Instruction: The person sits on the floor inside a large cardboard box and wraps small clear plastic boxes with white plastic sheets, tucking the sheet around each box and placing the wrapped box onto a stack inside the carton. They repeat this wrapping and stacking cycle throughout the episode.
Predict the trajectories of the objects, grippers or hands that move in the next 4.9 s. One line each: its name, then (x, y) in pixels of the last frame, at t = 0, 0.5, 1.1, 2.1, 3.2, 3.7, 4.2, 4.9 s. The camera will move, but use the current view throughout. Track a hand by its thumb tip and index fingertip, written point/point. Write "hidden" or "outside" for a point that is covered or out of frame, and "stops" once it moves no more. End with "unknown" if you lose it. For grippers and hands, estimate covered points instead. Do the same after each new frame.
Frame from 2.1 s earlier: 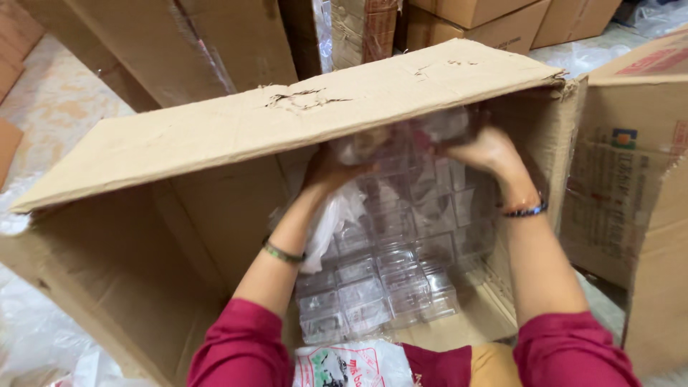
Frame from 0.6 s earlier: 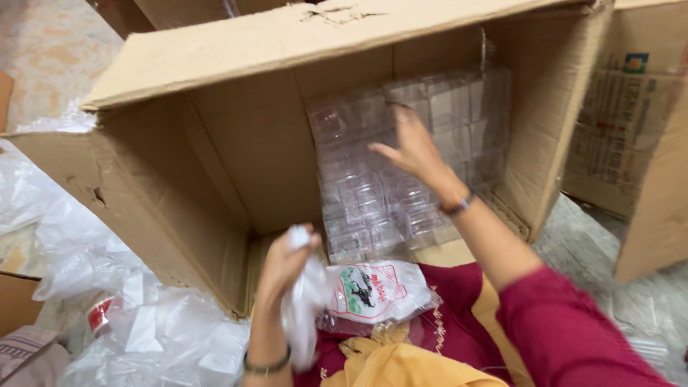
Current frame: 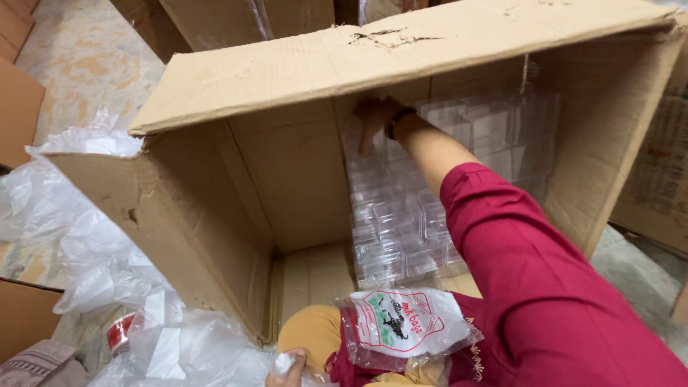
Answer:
bunch of white plastic bags: (288, 371) (311, 386) (333, 335) (332, 293) (359, 325) (340, 374) (333, 373) (373, 313)
short stack of clear plastic boxes: (363, 124) (365, 133) (390, 260) (415, 244) (426, 235) (426, 235) (426, 235) hidden
left hand: (306, 344)/(302, 343) (308, 349)/(303, 350) (344, 259)/(336, 251) (373, 230)/(343, 218) (357, 261)/(363, 258) (339, 317)/(341, 312) (341, 309)/(342, 306) (418, 254)/(392, 239)
right hand: (364, 159)/(353, 113) (360, 158)/(343, 106) (425, 299)/(426, 265) (436, 244)/(493, 208) (459, 250)/(509, 224) (425, 154)/(424, 110) (427, 145)/(431, 102) (426, 219)/(425, 183)

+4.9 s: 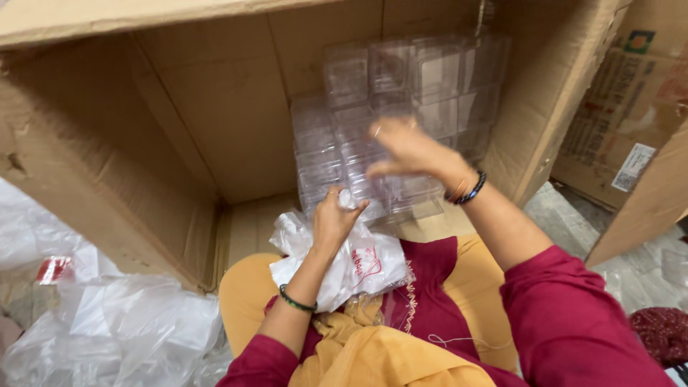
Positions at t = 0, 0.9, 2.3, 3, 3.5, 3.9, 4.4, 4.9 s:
bunch of white plastic bags: (323, 258) (275, 302) (315, 297) (327, 318) (300, 344) (315, 234) (273, 334) (266, 375)
clear plastic box: (389, 70) (392, 96) (421, 171) stops
clear box in thin plastic bag: hidden hidden hidden hidden hidden hidden (282, 325) (282, 350)
left hand: (367, 202)/(343, 189) (295, 244)/(284, 238) (320, 247)/(312, 235) (324, 264)/(323, 277) (290, 291)/(296, 288) (300, 174)/(302, 166) (234, 286)/(243, 288) (261, 320)/(266, 307)
right hand: (375, 168)/(376, 131) (380, 119)/(390, 73) (341, 238)/(338, 233) (351, 257)/(351, 256) (356, 272)/(354, 264) (347, 179)/(349, 163) (300, 266)/(306, 273) (275, 284)/(279, 292)

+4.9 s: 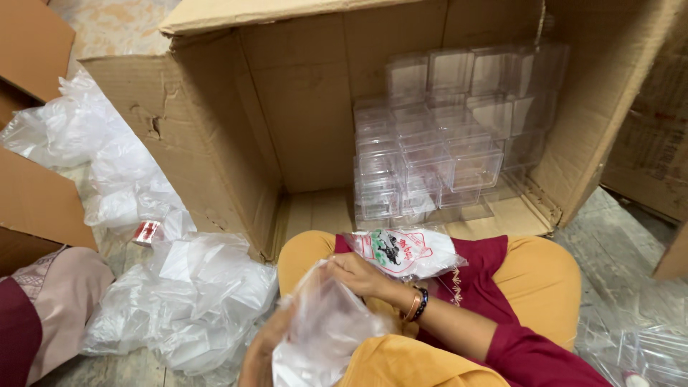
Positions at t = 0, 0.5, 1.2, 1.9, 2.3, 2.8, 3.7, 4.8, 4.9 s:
bunch of white plastic bags: (306, 355) (186, 295) (365, 254) (391, 271) (378, 288) (407, 230) (302, 382) (385, 254) (379, 254)
clear box in thin plastic bag: (328, 322) (205, 275) (215, 286) (215, 286) (215, 286) hidden hidden hidden hidden
clear box in thin plastic bag: hidden hidden hidden hidden hidden (420, 193) (351, 334) (196, 263) (196, 263)
left hand: (307, 301)/(311, 292) (154, 242)/(174, 267) (362, 212)/(357, 203) (390, 223)/(390, 233) (367, 221)/(374, 220) (393, 169)/(397, 161) (314, 322)/(319, 328) (367, 201)/(375, 191) (369, 196)/(377, 184)
right hand: (325, 266)/(327, 275) (349, 263)/(353, 259) (381, 206)/(374, 206) (421, 224)/(418, 229) (447, 228)/(443, 222) (437, 163)/(440, 160) (320, 282)/(327, 278) (399, 218)/(401, 189) (400, 229)/(399, 214)

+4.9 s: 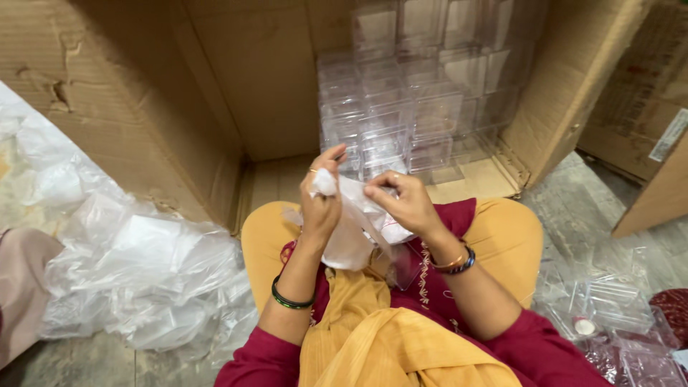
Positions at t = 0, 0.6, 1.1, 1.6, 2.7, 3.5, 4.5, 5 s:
bunch of white plastic bags: (346, 224) (359, 235) (357, 236) (365, 241) (277, 304) (151, 283) (330, 243) (321, 184)
clear box in thin plastic bag: hidden hidden hidden hidden (299, 278) (147, 225) (157, 234) (157, 234)
left hand: (333, 164)/(342, 151) (360, 184)/(355, 179) (364, 190)/(358, 189) (364, 189)/(364, 204) (276, 238)/(294, 234) (152, 232)/(130, 248) (331, 193)/(333, 202) (321, 117)/(324, 112)
right hand: (368, 197)/(368, 181) (378, 196)/(382, 179) (391, 181)/(388, 187) (388, 186)/(386, 189) (322, 229)/(322, 237) (345, 212)/(354, 214) (362, 181)/(360, 194) (366, 125)/(370, 112)

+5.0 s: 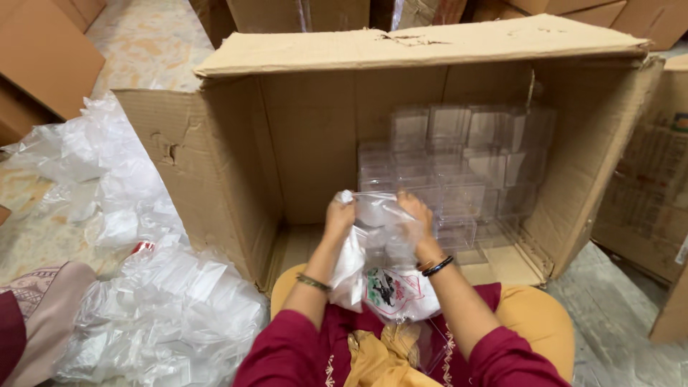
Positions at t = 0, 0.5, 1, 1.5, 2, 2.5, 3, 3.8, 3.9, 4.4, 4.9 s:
bunch of white plastic bags: (349, 253) (316, 310) (310, 377) (161, 326) (330, 277) (362, 289) (368, 304) (362, 320) (381, 290) (388, 259) outside
clear box in thin plastic bag: (385, 224) (347, 285) (342, 351) (179, 290) (201, 280) stops
clear box in thin plastic bag: hidden hidden hidden hidden hidden hidden hidden hidden hidden (399, 222) (314, 353)
left hand: (357, 193)/(359, 188) (301, 253)/(307, 259) (300, 339)/(310, 339) (150, 252)/(151, 285) (299, 235)/(309, 226) (340, 241)/(344, 227) (374, 261)/(369, 260) (359, 264)/(366, 263) (375, 236)/(380, 230) (369, 205)/(371, 215) (275, 341)/(284, 341)
right hand: (396, 203)/(400, 193) (365, 263)/(359, 249) (317, 305)/(316, 309) (350, 292)/(352, 284) (348, 257)/(347, 237) (373, 270)/(376, 258) (394, 258)/(392, 257) (419, 266)/(416, 263) (425, 237)/(425, 232) (420, 206)/(422, 217) (318, 303)/(315, 308)

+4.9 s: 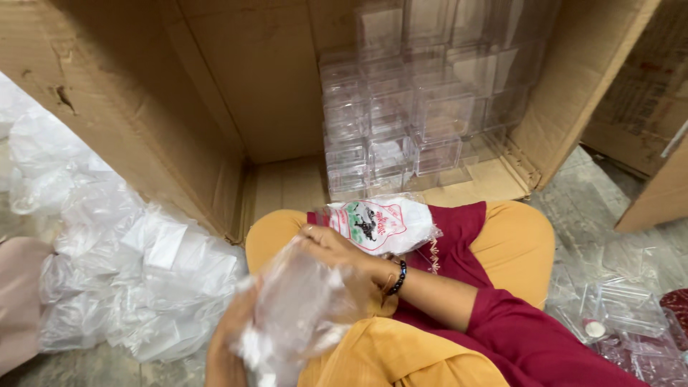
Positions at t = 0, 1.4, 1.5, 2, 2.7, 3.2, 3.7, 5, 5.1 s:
bunch of white plastic bags: (274, 339) (339, 226) (343, 231) (369, 241) (369, 188) (297, 328) hidden (343, 80) (346, 73)
clear box in thin plastic bag: (303, 296) (158, 235) (158, 235) (158, 235) (158, 235) (158, 235) hidden hidden hidden
clear box in thin plastic bag: hidden hidden hidden hidden (375, 156) (334, 283) (124, 258) hidden hidden
block of clear plastic boxes: hidden hidden hidden hidden (404, 28) (404, 28) (404, 28) (398, 25) (392, 13)
left hand: (264, 286)/(273, 283) (348, 180)/(339, 167) (351, 182)/(344, 181) (361, 192)/(360, 202) (342, 130)/(345, 136) (297, 267)/(311, 283) (103, 227)/(104, 253) (386, 45)/outside (379, 42)/outside
right hand: (300, 248)/(298, 252) (367, 184)/(364, 179) (374, 185)/(373, 188) (391, 174)/(388, 189) (396, 116)/(397, 137) (314, 220)/(309, 224) (374, 191)/(379, 190) (421, 38)/(429, 2) (419, 36)/outside

